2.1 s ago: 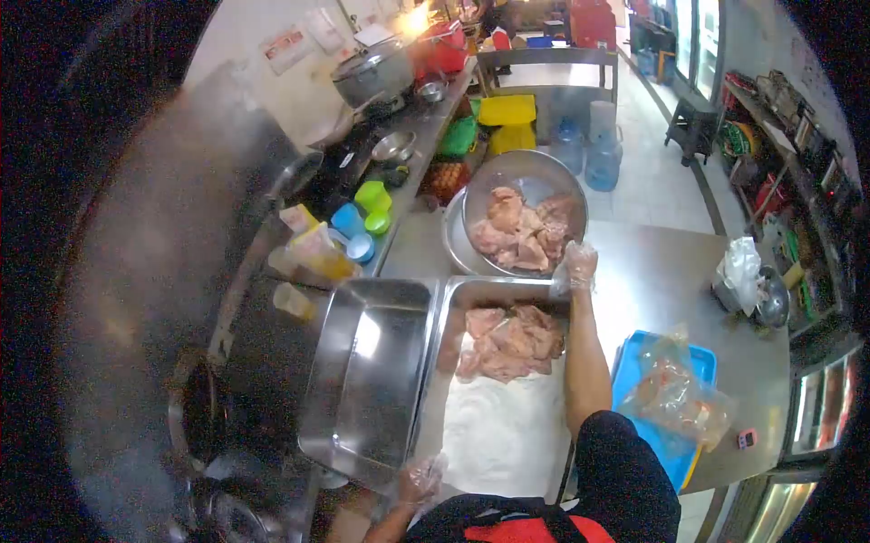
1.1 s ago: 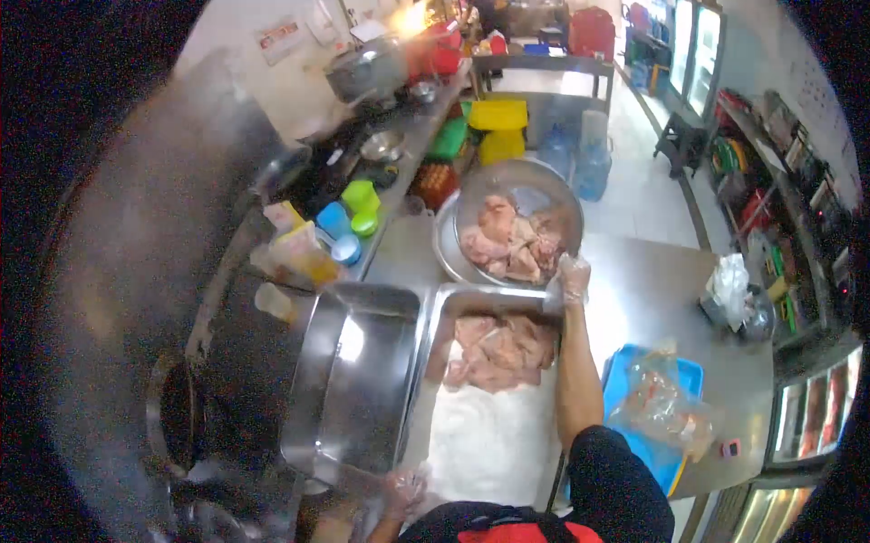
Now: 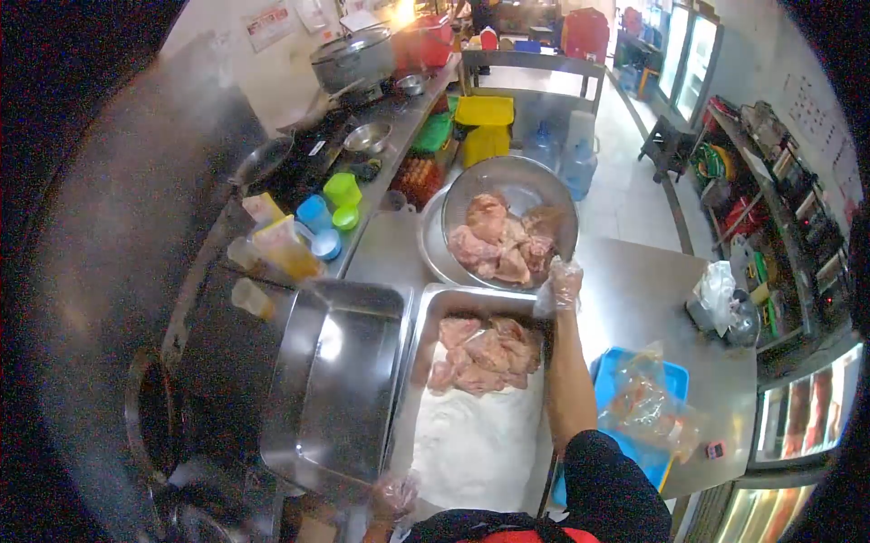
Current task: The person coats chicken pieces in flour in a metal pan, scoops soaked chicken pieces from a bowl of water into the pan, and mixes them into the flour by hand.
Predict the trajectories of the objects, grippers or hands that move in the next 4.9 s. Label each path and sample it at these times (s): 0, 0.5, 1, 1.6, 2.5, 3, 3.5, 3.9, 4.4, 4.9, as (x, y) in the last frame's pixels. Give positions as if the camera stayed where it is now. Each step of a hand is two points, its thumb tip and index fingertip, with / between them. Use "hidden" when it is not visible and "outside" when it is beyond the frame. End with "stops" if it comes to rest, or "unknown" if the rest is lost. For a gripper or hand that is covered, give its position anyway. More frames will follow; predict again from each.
round metal strainer: (510, 224) (507, 223) (507, 222) (507, 222) (509, 219) (517, 221) (518, 209) (501, 282) (527, 203) (483, 228)
batch of raw chicken pieces: (502, 243) (501, 243) (500, 241) (503, 242) (503, 241) (509, 240) (523, 227) (495, 336) (487, 391) (487, 391)
left hand: (410, 489)/(405, 480) (414, 492)/(407, 482) (413, 493)/(408, 483) (414, 490)/(409, 480) (412, 491)/(402, 481) (415, 489)/(403, 477) (419, 485)/(412, 477) (419, 483)/(412, 474) (424, 475)/(420, 470) (413, 476)/(405, 459)
right hand: (556, 256)/(556, 263) (555, 257)/(556, 264) (556, 256)/(555, 260) (555, 256)/(557, 264) (557, 258)/(554, 261) (554, 259)/(552, 269) (575, 249)/(582, 244) (544, 318)/(551, 307) (548, 261)/(550, 241) (490, 292)/(490, 273)

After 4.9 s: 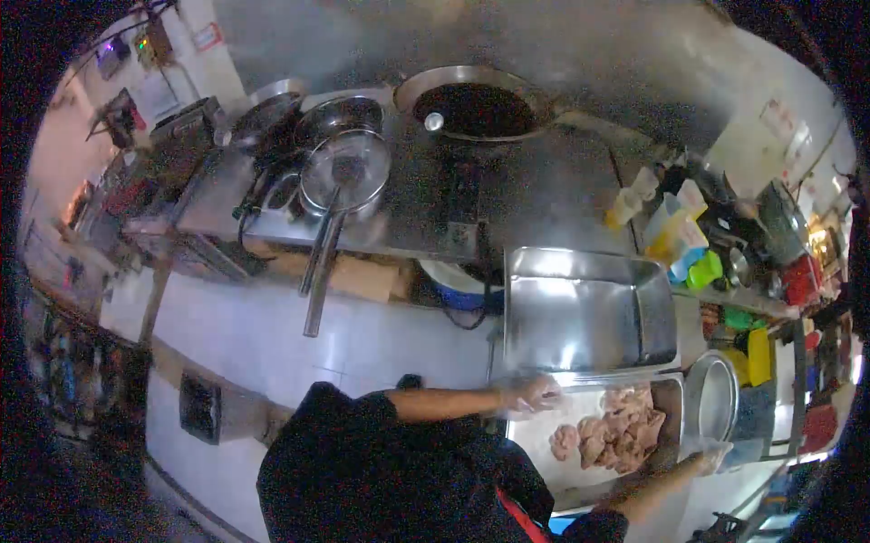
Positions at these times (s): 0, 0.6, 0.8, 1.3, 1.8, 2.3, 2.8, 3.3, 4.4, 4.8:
pile of raw chicken pieces: (632, 425) (632, 425) (632, 425) (632, 425) (632, 425) (632, 425) (632, 425) (624, 431) (636, 442) (620, 436)
left hand: (553, 406)/(560, 394) (335, 343)/(345, 336) (287, 322)/(299, 316) (275, 275)/(288, 278) (306, 272)/(323, 266) (562, 428)/(570, 424) (585, 424)/(592, 420) (594, 429)/(602, 423) (647, 413)/(651, 405) (615, 421)/(616, 416)
right hand: (713, 429)/(721, 425) (444, 298)/(452, 299) (362, 251)/(370, 265) (380, 282)/(388, 290) (525, 460)/(520, 447) (562, 451)/(562, 448) (572, 471)/(574, 459) (601, 470)/(598, 459) (636, 474)/(633, 476) (611, 452)/(609, 450)

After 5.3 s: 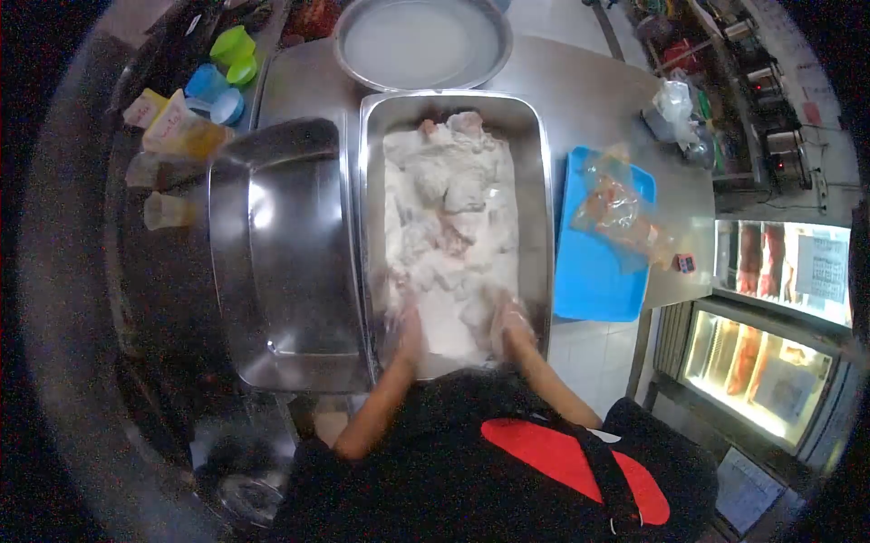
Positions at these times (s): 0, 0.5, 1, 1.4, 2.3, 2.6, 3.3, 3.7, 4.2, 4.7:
pile of raw chicken pieces: (450, 197) (452, 189) (450, 184) (447, 175) (450, 200) (456, 196) (451, 226) (453, 237) (451, 205) (452, 190)
left hand: (419, 299)/(403, 286) (418, 254)/(408, 231) (430, 251)/(424, 227) (443, 210)/(437, 192) (414, 216)/(436, 211) (412, 142)/(411, 129) (399, 305)/(389, 288) (434, 272)/(413, 242) (416, 276)/(409, 261) (433, 193)/(427, 176)
right hand: (491, 291)/(489, 281) (514, 247)/(516, 231) (510, 226)/(503, 225) (497, 213)/(482, 207) (488, 212)/(481, 192) (483, 128)/(484, 125) (510, 289)/(509, 277) (508, 255)/(491, 242) (503, 268)/(508, 250) (499, 187)/(480, 177)

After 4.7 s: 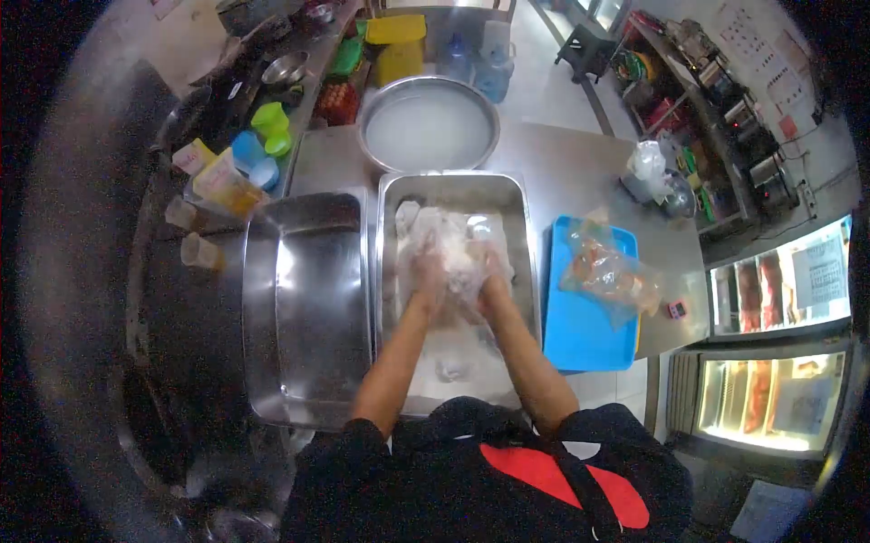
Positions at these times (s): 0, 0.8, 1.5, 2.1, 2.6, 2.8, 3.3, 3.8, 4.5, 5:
pile of raw chicken pieces: (453, 258) (452, 292) (459, 293) (448, 277) (448, 265) (448, 264) (445, 260) (443, 251) (444, 264) (441, 283)
left hand: (437, 261)/(432, 247) (438, 283)/(439, 284) (426, 290)/(432, 285) (439, 315)/(438, 303) (438, 301)/(429, 295) (429, 292)/(418, 285) (454, 290)/(446, 284) (471, 300)/(462, 287) (422, 248)/(417, 253) (414, 333)/(411, 331)
right hand: (487, 249)/(473, 242) (480, 284)/(477, 275) (505, 289)/(497, 282) (488, 298)/(484, 293) (465, 312)/(470, 296) (483, 269)/(482, 260) (469, 286)/(465, 272) (454, 253)/(459, 234) (455, 250)/(454, 241) (452, 217)/(454, 212)

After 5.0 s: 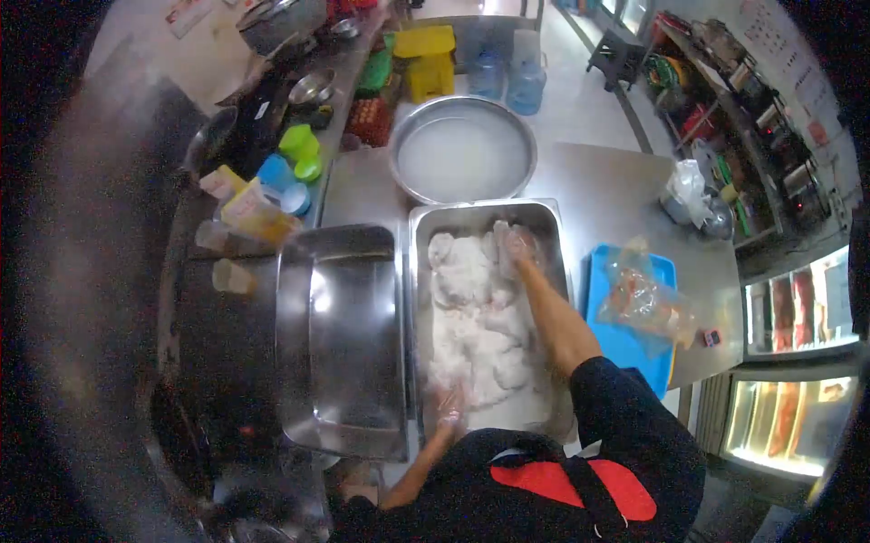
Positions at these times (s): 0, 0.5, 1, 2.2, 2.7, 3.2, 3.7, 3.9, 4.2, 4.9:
pile of raw chicken pieces: (477, 315) (479, 323) (486, 334) (482, 295) (480, 305) (477, 327) (481, 337) (488, 334) (490, 336) (490, 321)
left hand: (449, 367)/(445, 364) (434, 338)/(443, 327) (462, 318)/(460, 306) (485, 303)/(482, 297) (461, 274)/(454, 269) (449, 393)/(457, 388) (441, 363)/(455, 359) (469, 353)/(462, 337) (464, 363)/(454, 349) (468, 367)/(466, 361)
right hand: (489, 247)/(491, 242) (481, 332)/(484, 314) (519, 381)/(533, 356) (503, 308)/(500, 297) (495, 271)/(495, 267) (471, 249)/(475, 248) (481, 357)/(486, 351) (507, 381)/(513, 361) (538, 375)/(537, 369) (532, 377)/(529, 365)

